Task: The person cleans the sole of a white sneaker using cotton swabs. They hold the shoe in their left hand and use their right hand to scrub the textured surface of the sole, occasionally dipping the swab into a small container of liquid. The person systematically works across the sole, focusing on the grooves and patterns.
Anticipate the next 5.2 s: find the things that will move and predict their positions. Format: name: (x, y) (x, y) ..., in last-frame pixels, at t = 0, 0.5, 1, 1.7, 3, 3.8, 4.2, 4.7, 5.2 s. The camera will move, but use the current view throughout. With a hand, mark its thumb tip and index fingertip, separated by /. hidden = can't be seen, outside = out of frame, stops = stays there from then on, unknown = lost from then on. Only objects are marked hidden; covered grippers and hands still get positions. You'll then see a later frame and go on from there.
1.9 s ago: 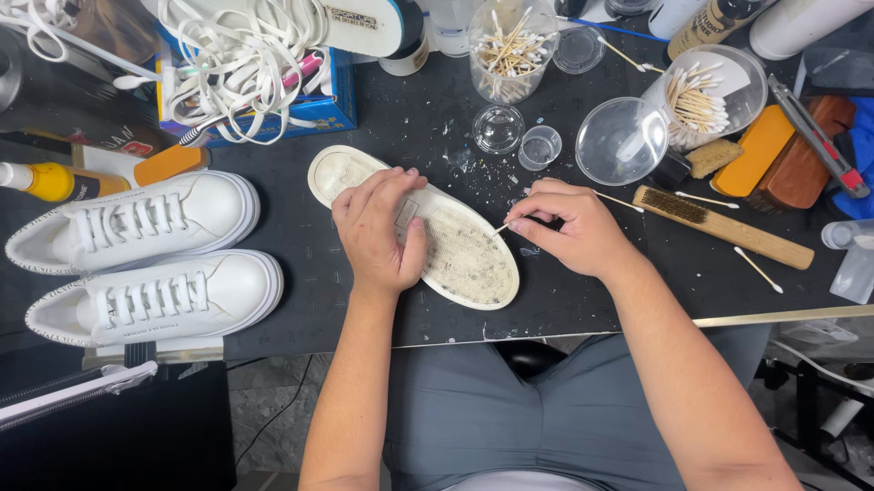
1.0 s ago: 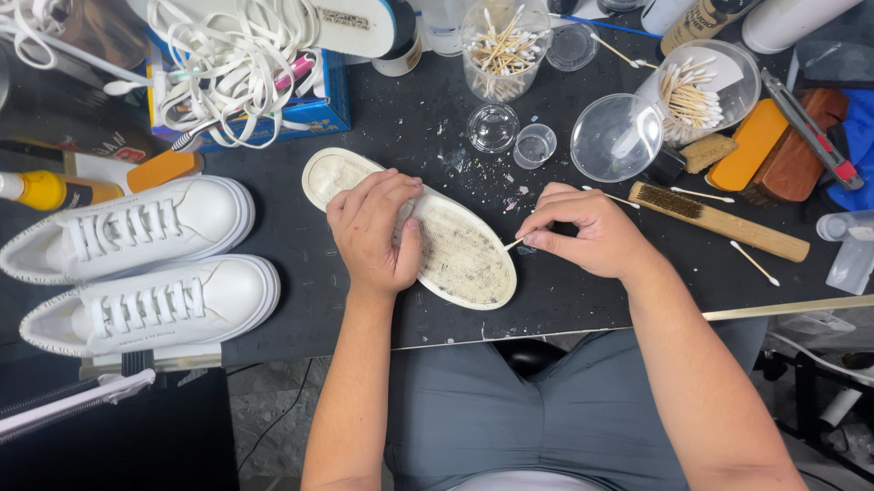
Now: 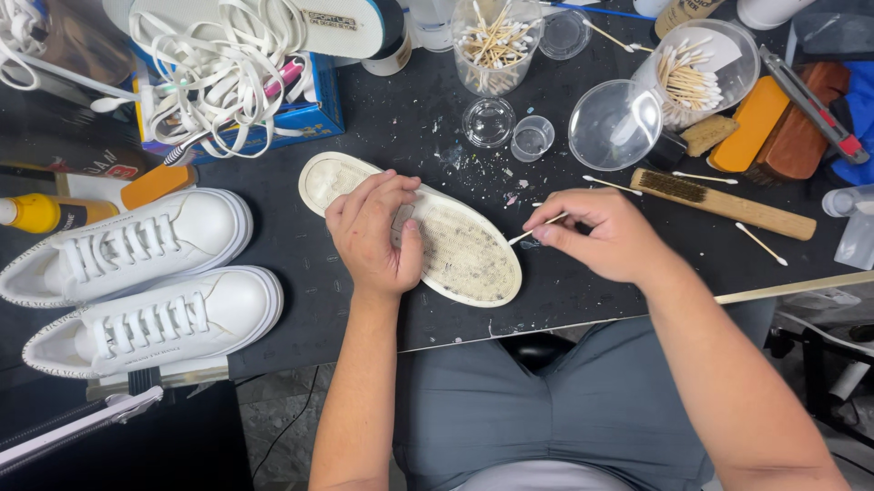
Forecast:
wooden cotton swab: (538, 228) (527, 247) (527, 238) (529, 248) (528, 238) (541, 224) (548, 215) (537, 263) (537, 258)
right hand: (537, 235)/(528, 227) (528, 251)/(518, 246) (528, 245)/(524, 236) (526, 254)/(522, 251) (530, 244)/(528, 240) (535, 142)/(541, 140) (556, 222)/(547, 213) (540, 270)/(533, 259) (545, 263)/(537, 253)

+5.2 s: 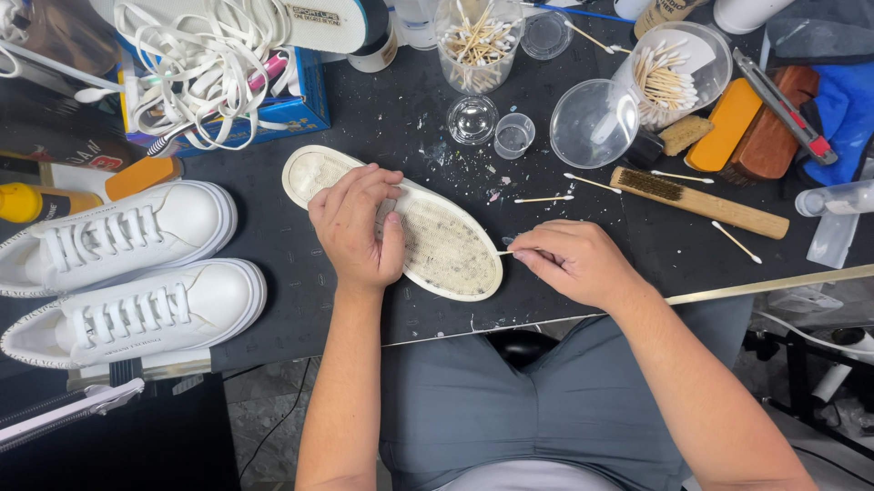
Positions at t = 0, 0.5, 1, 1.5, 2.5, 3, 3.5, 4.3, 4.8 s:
right hand: (524, 255)/(516, 246) (517, 259)/(511, 250) (520, 268)/(512, 261) (521, 269)/(513, 260) (550, 30)/outside (646, 93)/(640, 75) (649, 89)/(647, 79) (657, 71)/(671, 57) (685, 49)/(711, 39)

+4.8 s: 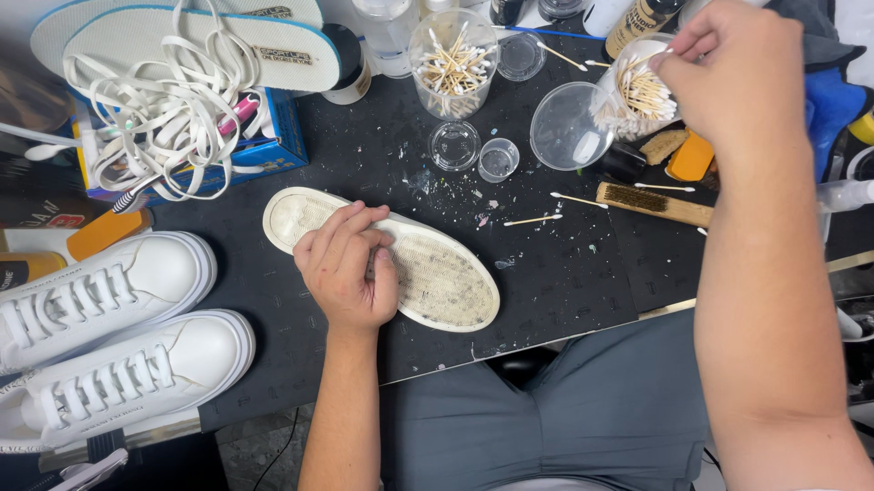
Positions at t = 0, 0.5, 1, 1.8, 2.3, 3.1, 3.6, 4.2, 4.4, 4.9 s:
wooden cotton swab: hidden (523, 157) (513, 157) (511, 243) (511, 247) (513, 267) (512, 274) (507, 245) (507, 243) (503, 261)
left hand: (386, 250)/(386, 245) (391, 250)/(394, 212) (391, 268)/(395, 214) (379, 262)/(376, 207) (378, 250)/(378, 205) (379, 244)/(378, 205) stops
right hand: (658, 64)/(681, 54) (533, 161)/(537, 153) (517, 159)/(520, 153) (517, 244)/(510, 237) (515, 255)/(507, 245) (516, 269)/(511, 265) (519, 279)/(510, 273) (508, 247)/(500, 242) (506, 249)/(503, 243) (505, 262)/(502, 257)

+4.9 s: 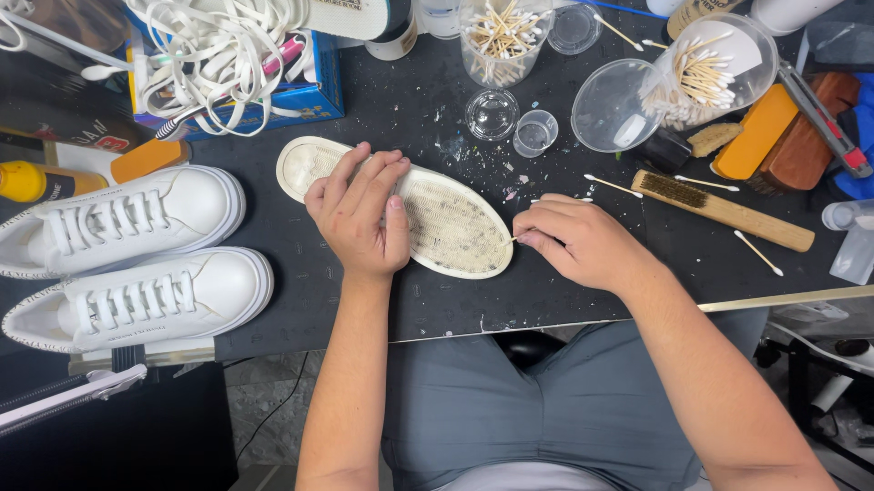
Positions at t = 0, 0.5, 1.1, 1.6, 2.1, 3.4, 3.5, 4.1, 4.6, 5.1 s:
white sneaker with dirty sole: (395, 206) (394, 207) (395, 207) (395, 206) (393, 208) (398, 209) (398, 209) (398, 209) (413, 200) (402, 235)
wooden cotton swab: (522, 237) (524, 246) (521, 264) (556, 150) hidden (526, 260) (518, 274) (518, 230) (528, 240) (496, 323)
left hand: (399, 198)/(404, 164) (399, 198)/(403, 166) (398, 197)/(404, 167) (399, 195)/(404, 167) (400, 196)/(404, 167) (400, 198)/(406, 167) (400, 197)/(407, 165) (401, 198)/(408, 166) (368, 183)/(333, 146) (307, 148)/(332, 127)
right hand: (524, 238)/(522, 233) (527, 249)/(530, 243) (522, 268)/(523, 263) (564, 158)/(567, 155) (544, 122)/(549, 124) (522, 271)/(523, 263) (520, 274)/(521, 265) (522, 238)/(521, 230) (539, 244)/(531, 233) (510, 319)/(502, 310)

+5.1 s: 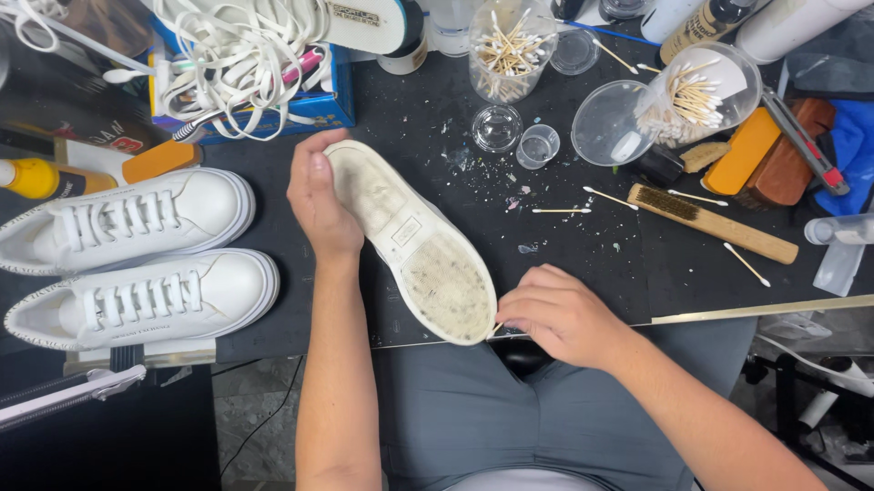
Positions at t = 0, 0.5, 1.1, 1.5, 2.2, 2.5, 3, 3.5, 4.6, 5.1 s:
white sneaker with dirty sole: (408, 241) (447, 234) (457, 239) (455, 249) stops
wooden cotton swab: (500, 326) (576, 203) (554, 144) (521, 236) (515, 253) (518, 242) (521, 247) (519, 227) (516, 222) (517, 235)
left hand: (319, 156)/(342, 137) (406, 140)/(428, 112) (408, 147)/(441, 124) (402, 144)/(448, 138) (421, 148)/(457, 143) stops
right hand: (513, 322)/(505, 314) (573, 210)/(575, 204) (551, 146)/(556, 142) (528, 243)/(520, 234) (509, 258)/(512, 248) (508, 247)/(510, 240) (512, 256)/(516, 249) (516, 240)/(522, 234) (502, 231)/(508, 224) (507, 242)/(513, 235)

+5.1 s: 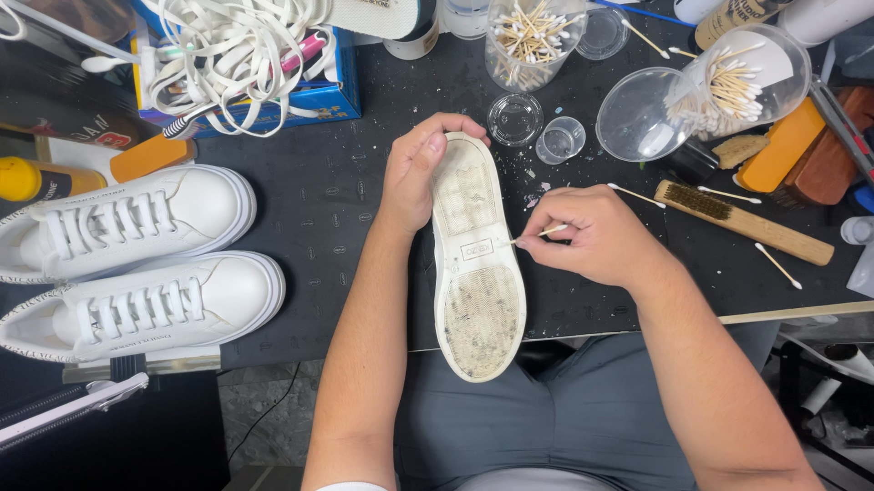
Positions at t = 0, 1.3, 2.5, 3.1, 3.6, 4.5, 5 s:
wooden cotton swab: (537, 235) (531, 220) (532, 239) (537, 229) (536, 216) hidden hidden
right hand: (526, 242)/(532, 234) (528, 226)/(531, 223) (526, 246)/(533, 244) (532, 232)/(539, 232) (532, 221)/(537, 221) (614, 30)/outside (726, 116)/(728, 81)

